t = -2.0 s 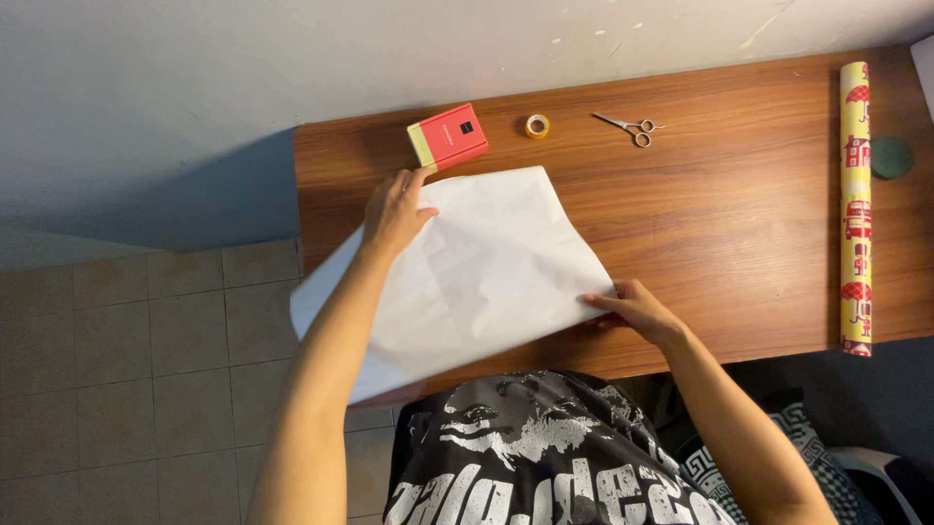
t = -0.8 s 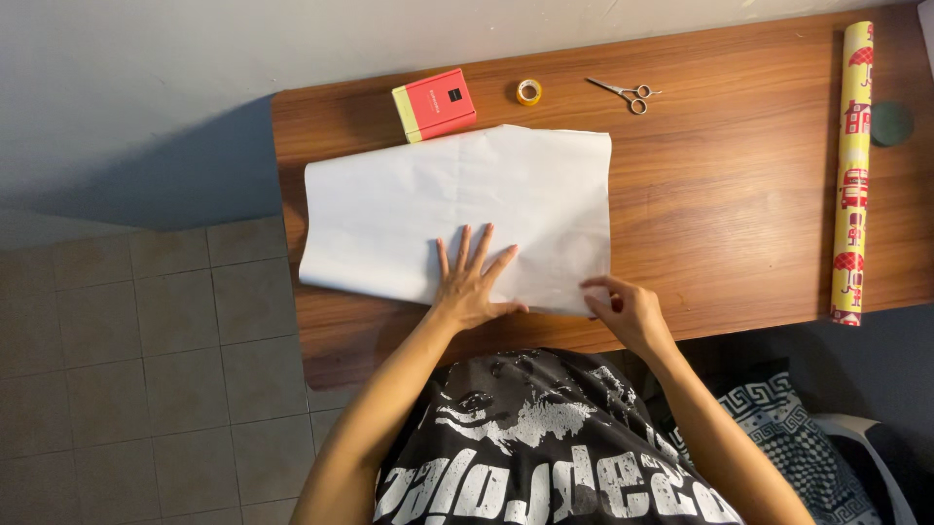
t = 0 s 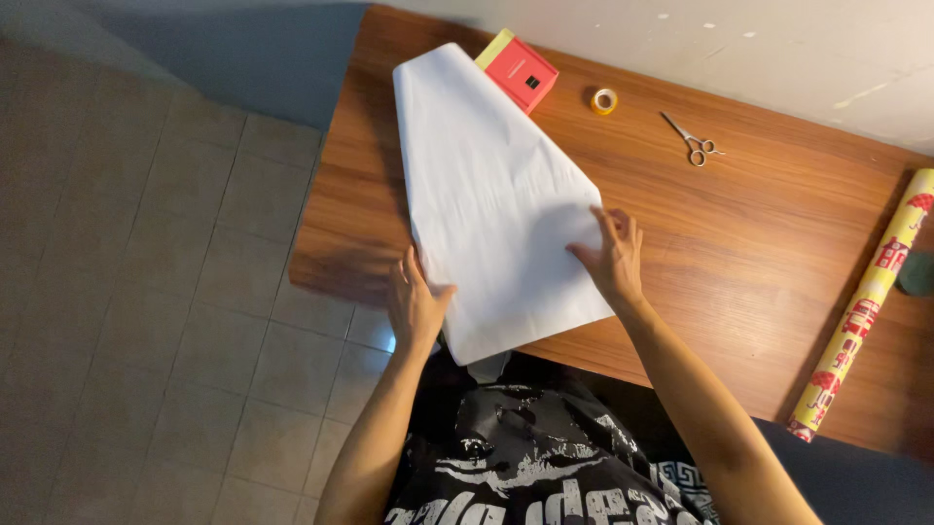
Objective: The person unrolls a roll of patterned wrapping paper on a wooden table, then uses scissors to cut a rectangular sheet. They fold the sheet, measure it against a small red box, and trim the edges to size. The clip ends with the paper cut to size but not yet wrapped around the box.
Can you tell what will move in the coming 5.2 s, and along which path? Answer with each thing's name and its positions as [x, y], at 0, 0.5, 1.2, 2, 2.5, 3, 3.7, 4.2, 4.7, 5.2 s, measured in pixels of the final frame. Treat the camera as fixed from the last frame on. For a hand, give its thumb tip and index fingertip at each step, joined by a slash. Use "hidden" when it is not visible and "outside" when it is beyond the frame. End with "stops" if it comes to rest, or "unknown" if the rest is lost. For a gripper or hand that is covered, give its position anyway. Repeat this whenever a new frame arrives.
sheet of patterned wrapping paper with white back: [496, 211] [490, 208] [494, 235] [484, 213] [493, 230] [501, 256] [507, 281] [504, 277] [506, 284] [498, 307]
left hand: [458, 290]/[415, 249] [423, 272]/[408, 261] [420, 314]/[422, 306] [413, 259]/[415, 269] [473, 281]/[482, 248] [464, 296]/[484, 264] [465, 229]/[446, 157] [432, 210]/[422, 190] [419, 219]/[413, 188] [401, 223]/[414, 209]
right hand: [570, 251]/[593, 207] [576, 252]/[578, 244] [596, 290]/[580, 277] [567, 232]/[572, 243] [572, 277]/[595, 284] [555, 251]/[546, 236] [588, 263]/[594, 253] [596, 251]/[591, 248] [615, 252]/[608, 244] [603, 315]/[597, 315]

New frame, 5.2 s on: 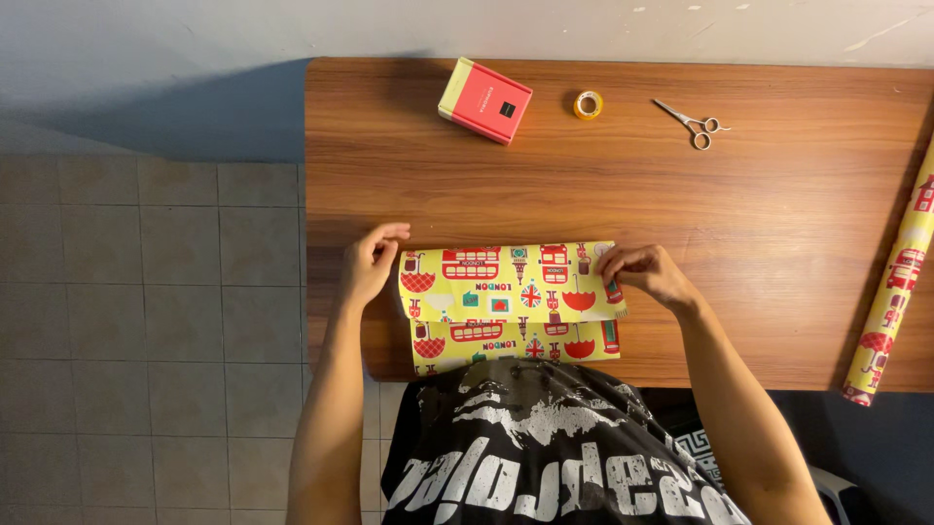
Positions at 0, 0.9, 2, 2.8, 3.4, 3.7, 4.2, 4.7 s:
sheet of patterned wrapping paper with white back: [511, 300] [510, 301] [518, 247] [522, 280] [519, 277] [536, 243] [528, 219] [525, 215]
left hand: [397, 242]/[406, 226] [426, 289]/[413, 288] [411, 297]/[411, 289] [375, 221]/[420, 226] [408, 189]/[422, 210] [377, 226]/[411, 215] [426, 234]/[419, 230] [417, 270]/[407, 265]
right hand: [615, 282]/[609, 283] [594, 295]/[594, 293] [614, 282]/[615, 279] [613, 291]/[608, 277] [627, 292]/[620, 281] [702, 228]/[667, 229] [693, 266]/[693, 267] [698, 195]/[681, 179]

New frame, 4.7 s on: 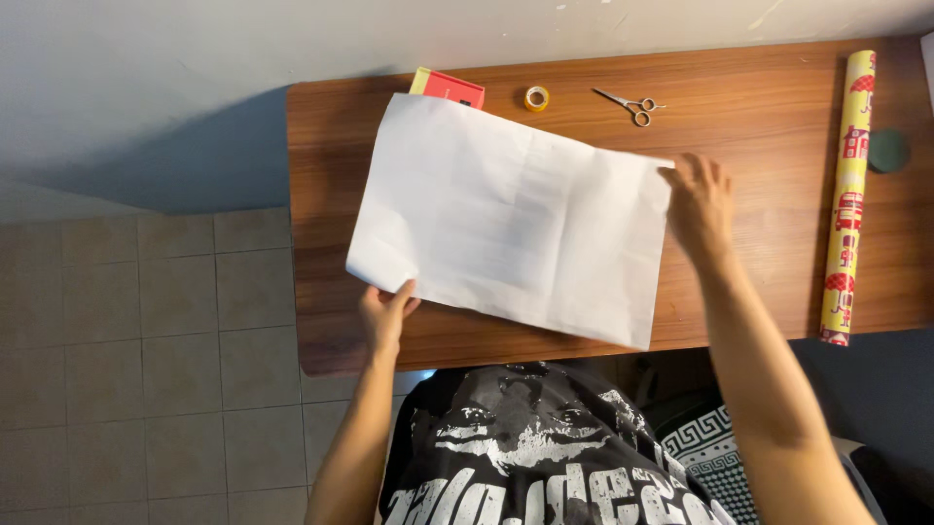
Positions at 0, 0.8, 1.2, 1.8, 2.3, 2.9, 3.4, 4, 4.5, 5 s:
sheet of patterned wrapping paper with white back: [511, 219] [553, 213] [555, 213] [559, 217] [572, 211] [572, 211] [565, 217] [561, 220] [559, 230] [559, 232]
small metal scissors: [629, 105] [629, 105] [640, 85] [619, 104] [502, 311] [500, 335] [503, 355] [495, 357] [498, 346] [498, 349]
left hand: [411, 281]/[402, 277] [442, 284]/[414, 255] [508, 267]/[489, 214] [518, 252]/[486, 215] [478, 256]/[502, 252] [488, 298]/[486, 288] [460, 302]/[427, 275] [445, 300]/[449, 272] [462, 323]/[460, 281] [463, 328]/[460, 281]
right hand: [677, 184]/[659, 170] [620, 181]/[636, 161] [639, 104]/[636, 100] [614, 121]/[620, 116] [502, 310]/[490, 290] [496, 361]/[498, 348] [501, 369]/[501, 378] [495, 368]/[488, 375] stops

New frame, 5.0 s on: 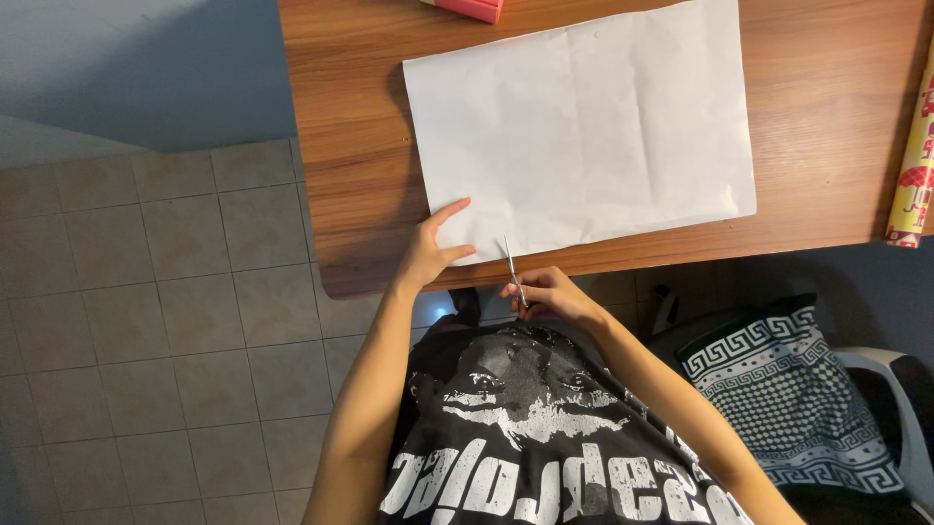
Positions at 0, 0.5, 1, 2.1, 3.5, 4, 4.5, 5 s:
sheet of patterned wrapping paper with white back: [581, 134] [582, 134] [580, 134] [591, 149] [597, 150] [597, 159] [595, 156] [594, 170]
small metal scissors: [514, 273] [512, 274] [511, 272] [512, 251] [514, 243] [513, 230] stops
left hand: [475, 251]/[468, 200] [474, 251]/[468, 201] [474, 253]/[468, 203] [482, 260]/[477, 209] [476, 226]/[469, 180] [480, 231]/[473, 184] [478, 221]/[467, 177] [476, 213]/[469, 166]
right hand: [512, 288]/[506, 296] [511, 292]/[507, 298] [510, 292]/[507, 297] [507, 270]/[503, 277] [508, 261]/[514, 273] [507, 245]/[512, 260] [508, 253]/[514, 262] [507, 242]/[512, 256]

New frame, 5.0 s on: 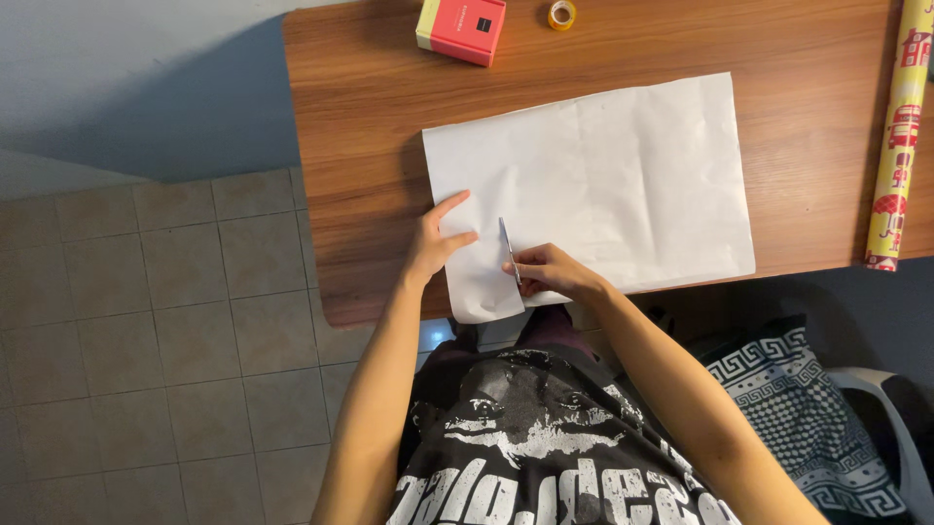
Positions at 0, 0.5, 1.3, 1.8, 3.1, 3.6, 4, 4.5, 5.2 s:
sheet of patterned wrapping paper with white back: [590, 198] [589, 198] [589, 200] [590, 203] [587, 202] [588, 213] [589, 211] [589, 219] [591, 224]
small metal scissors: [511, 255] [510, 255] [510, 246] [507, 233] [500, 229] [497, 218] [499, 218] [495, 205] [495, 200]
left hand: [476, 238]/[469, 194] [473, 229]/[463, 188] [474, 226]/[466, 181] [476, 227]/[468, 181] [466, 202]/[447, 150] [469, 208]/[451, 155] [470, 208]/[451, 154] [472, 213]/[455, 158] [473, 215]/[458, 160]
right hand: [506, 267]/[511, 281] [507, 275]/[511, 286] [505, 265]/[510, 275] [502, 246]/[507, 259] [495, 248]/[505, 258] [492, 233]/[497, 245] [493, 238]/[499, 248] [491, 218]/[498, 234] [489, 215]/[495, 228]

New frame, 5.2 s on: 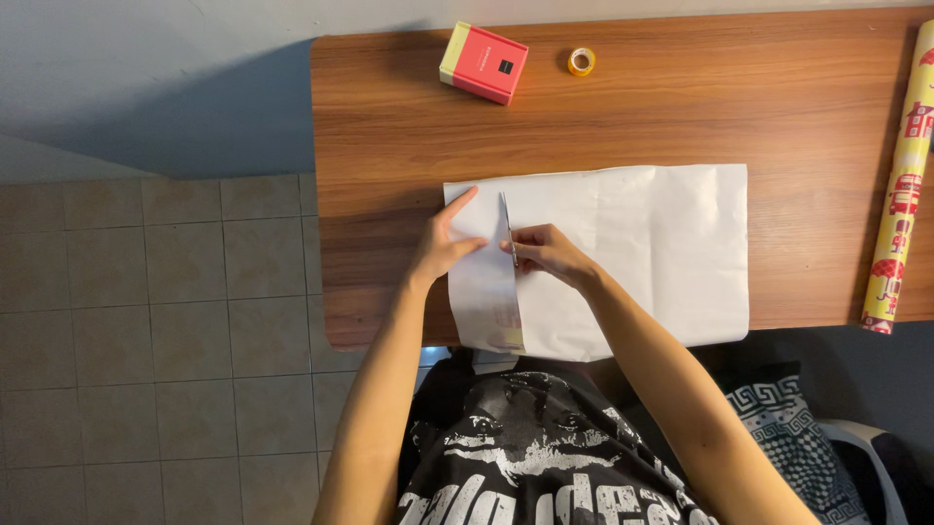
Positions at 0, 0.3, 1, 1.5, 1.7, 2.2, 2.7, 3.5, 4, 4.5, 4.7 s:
sheet of patterned wrapping paper with white back: [601, 261] [600, 261] [602, 263] [602, 262] [603, 262] [619, 259] [638, 258] [588, 233] [549, 219] [538, 218] [538, 218]
small metal scissors: [509, 230] [508, 226] [507, 223] [504, 221] [503, 220] [504, 215] [513, 206] [560, 235] [550, 204] [695, 166] [693, 167]
narrow white paper strip: hidden hidden hidden hidden hidden [482, 274] [465, 261] [417, 200] [364, 193] [348, 206] [353, 204]
left hand: [486, 243]/[476, 190] [486, 244]/[475, 191] [480, 217]/[477, 181] [482, 221]/[476, 185] [481, 222]/[475, 185] [482, 225]/[478, 188] [459, 203]/[452, 166] [499, 303]/[502, 238] [481, 224]/[446, 145] [450, 231]/[407, 182] [433, 239]/[399, 187]
right hand: [502, 244]/[507, 257] [500, 239]/[504, 252] [499, 240]/[506, 253] [497, 238]/[506, 250] [497, 238]/[504, 250] [496, 229]/[508, 243] [503, 226]/[507, 232] [548, 253]/[568, 225] [541, 223]/[554, 195] [693, 182]/[706, 177] [691, 186]/[709, 180]

